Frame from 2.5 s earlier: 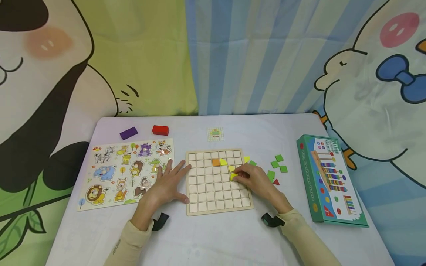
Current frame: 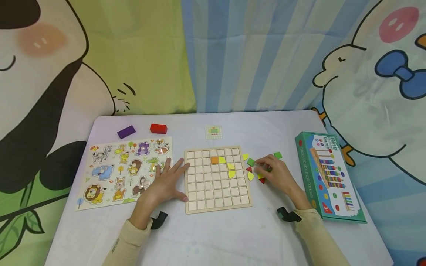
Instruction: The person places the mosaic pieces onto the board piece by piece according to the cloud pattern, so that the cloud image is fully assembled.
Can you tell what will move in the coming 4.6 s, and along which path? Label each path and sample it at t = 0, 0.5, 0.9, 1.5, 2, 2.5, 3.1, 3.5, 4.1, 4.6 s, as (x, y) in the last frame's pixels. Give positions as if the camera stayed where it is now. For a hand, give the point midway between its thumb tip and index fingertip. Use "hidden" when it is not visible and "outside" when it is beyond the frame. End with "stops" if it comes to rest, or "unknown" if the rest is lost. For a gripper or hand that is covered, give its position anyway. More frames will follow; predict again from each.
green square tile: (251, 162) (250, 162) (251, 162) (227, 166) (223, 167) stops
right hand: (254, 168) (252, 165) (252, 165) (228, 168) (224, 169) (246, 168) (268, 172) (271, 174) (268, 179) (270, 177)

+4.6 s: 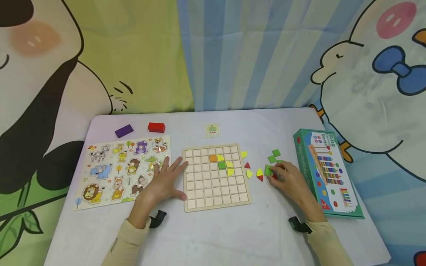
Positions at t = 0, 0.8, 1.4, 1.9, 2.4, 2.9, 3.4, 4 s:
green square tile: (268, 172) (230, 169) (223, 173) stops
right hand: (268, 175) (231, 173) (223, 175) (223, 176) (245, 167) (266, 170) stops

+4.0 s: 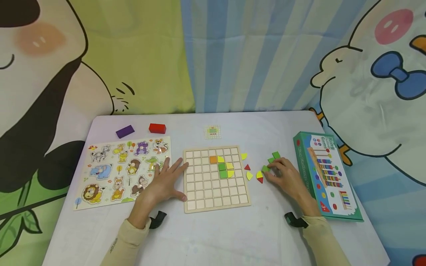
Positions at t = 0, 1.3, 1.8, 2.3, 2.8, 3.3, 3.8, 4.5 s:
green square tile: (265, 169) (214, 167) stops
right hand: (266, 172) (214, 169) (213, 170) (217, 169) (249, 163) (270, 163) stops

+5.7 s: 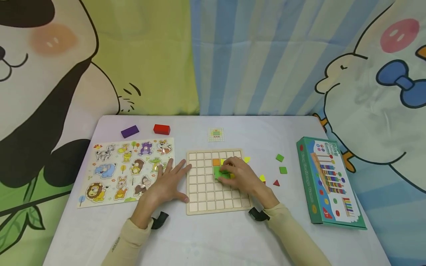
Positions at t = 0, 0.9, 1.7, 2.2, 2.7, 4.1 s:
right hand: (218, 178) (215, 182) (214, 182) (242, 169) (275, 159) (248, 163)

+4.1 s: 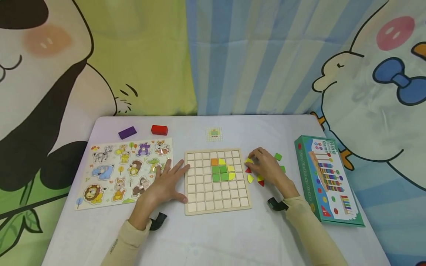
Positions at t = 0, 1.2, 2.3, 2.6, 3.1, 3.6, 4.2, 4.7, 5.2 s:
yellow quarter-circle tile: (248, 160) (231, 157) (210, 162) stops
right hand: (246, 163) (228, 159) (208, 164) (205, 165) (205, 166) (203, 166) (203, 166) (204, 165) (205, 164)

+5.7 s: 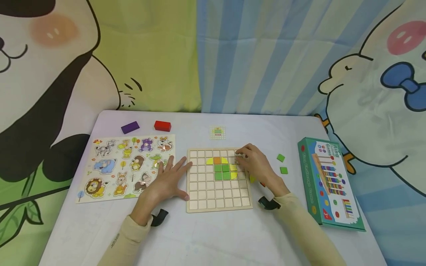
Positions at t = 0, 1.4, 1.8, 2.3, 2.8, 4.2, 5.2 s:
green square tile: (281, 157) (281, 158) (275, 158) (238, 159) (211, 168) stops
right hand: (234, 158) (280, 159) (274, 160) (237, 161) (209, 170) (268, 166) (280, 172)

